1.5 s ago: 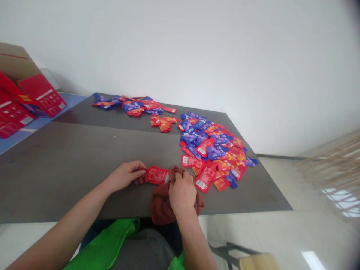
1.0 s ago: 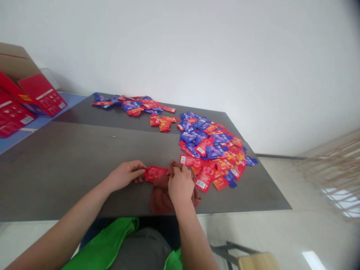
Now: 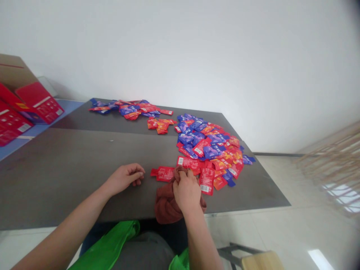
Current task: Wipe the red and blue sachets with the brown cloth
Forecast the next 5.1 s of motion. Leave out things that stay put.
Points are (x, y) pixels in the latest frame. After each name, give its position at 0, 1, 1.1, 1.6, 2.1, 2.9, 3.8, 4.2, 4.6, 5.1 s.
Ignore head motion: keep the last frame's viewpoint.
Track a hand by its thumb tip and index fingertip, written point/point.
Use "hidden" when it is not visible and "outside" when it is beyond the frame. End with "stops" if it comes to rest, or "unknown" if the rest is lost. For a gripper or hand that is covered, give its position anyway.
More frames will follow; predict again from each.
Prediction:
brown cloth: (169, 202) (164, 207) (163, 207) (165, 203) (170, 194) (154, 191) (163, 185) (164, 185) (159, 187) (159, 188)
red sachet: (165, 174) (151, 177) (151, 178) (153, 176) (156, 172) (143, 174) (154, 167) (155, 165) (146, 171) (147, 172)
left hand: (144, 174)/(143, 175) (148, 181)/(145, 178) (150, 182)/(145, 178) (148, 181)/(146, 178) (148, 172)/(146, 176) (148, 179)/(146, 187) (146, 176)/(139, 187) (147, 175)/(141, 186) (147, 176)/(143, 186) (142, 175)/(136, 179)
right hand: (179, 181)/(180, 175) (161, 180)/(164, 179) (161, 178)/(164, 178) (162, 176)/(166, 176) (170, 169)/(170, 165) (152, 178)/(151, 167) (163, 164)/(162, 160) (164, 165)/(166, 162) (154, 169)/(156, 167) (151, 173)/(155, 170)

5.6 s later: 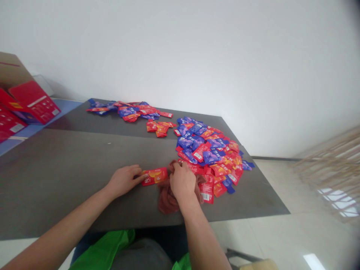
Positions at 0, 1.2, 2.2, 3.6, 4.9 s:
brown cloth: (170, 194) (153, 197) (157, 194) (159, 180) (194, 195)
red sachet: (155, 176) (161, 170) (163, 168) (181, 150) (170, 150)
right hand: (170, 170)/(170, 169) (149, 176)/(150, 175) (154, 175)/(155, 174) (161, 161)/(159, 151) (190, 178)/(187, 172)

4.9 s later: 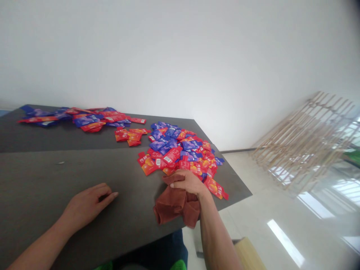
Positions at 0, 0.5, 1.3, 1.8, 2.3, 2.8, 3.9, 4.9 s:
brown cloth: (175, 202) (137, 199) (129, 187) (130, 188) (135, 207) (102, 196) (123, 207) (114, 216)
red sachet: hidden hidden (128, 134) (128, 136) (118, 145) hidden (106, 197) (117, 185)
left hand: (118, 194)/(108, 203) (113, 196)/(106, 204) (130, 131)/(129, 131) (123, 138)/(120, 135) (117, 142)/(107, 141) (99, 192)/(100, 192) (106, 194)/(102, 200) (103, 197)/(97, 203)
right hand: (170, 186)/(165, 181) (138, 177)/(136, 173) (128, 194)/(124, 187) (130, 193)/(125, 186) (130, 189)/(127, 182) (88, 207)/(100, 181) (114, 192)/(119, 187) (101, 203)/(107, 200)

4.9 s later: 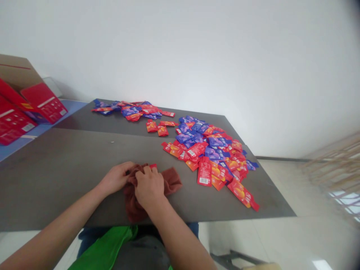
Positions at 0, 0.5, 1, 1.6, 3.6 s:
brown cloth: (143, 191) (146, 188) (146, 188) (163, 182) (168, 196)
red sachet: (147, 167) (149, 165) (147, 169) (144, 174) (145, 174)
left hand: (137, 174)/(133, 178) (138, 174)/(133, 178) (138, 174)/(134, 177) (138, 173)/(135, 178) (132, 185)/(132, 181)
right hand: (135, 178)/(139, 177) (137, 176)/(141, 174) (139, 174)/(142, 174) (157, 167)/(160, 169) (171, 180)/(171, 180)

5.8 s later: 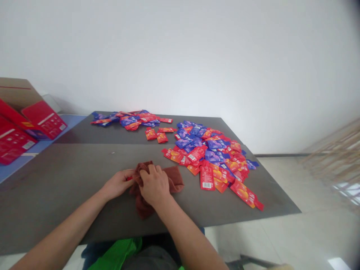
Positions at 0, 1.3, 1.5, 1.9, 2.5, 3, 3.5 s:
brown cloth: (151, 187) (160, 182) (152, 189) (149, 188) (158, 188) (161, 184) (163, 183)
red sachet: (132, 178) (143, 178) (143, 177) (142, 177) (142, 177) (146, 177) (148, 176)
right hand: (141, 178)/(145, 175) (155, 168)/(156, 167) (145, 173)/(148, 173) (142, 175)/(144, 174) (153, 172)/(154, 173) (158, 170)/(158, 170) (160, 169)/(161, 169)

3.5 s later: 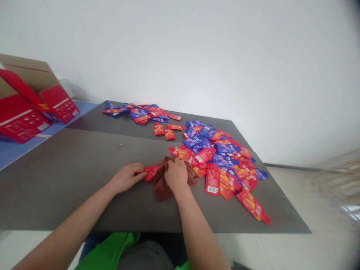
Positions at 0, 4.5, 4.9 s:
brown cloth: (166, 181) (179, 190) (163, 204)
red sachet: (175, 127) (165, 122) (150, 178)
left hand: (147, 174)/(141, 181) (161, 129)/(158, 129) (147, 194)/(150, 194)
right hand: (165, 166)/(166, 167) (171, 199)/(169, 189) (168, 195)/(163, 182)

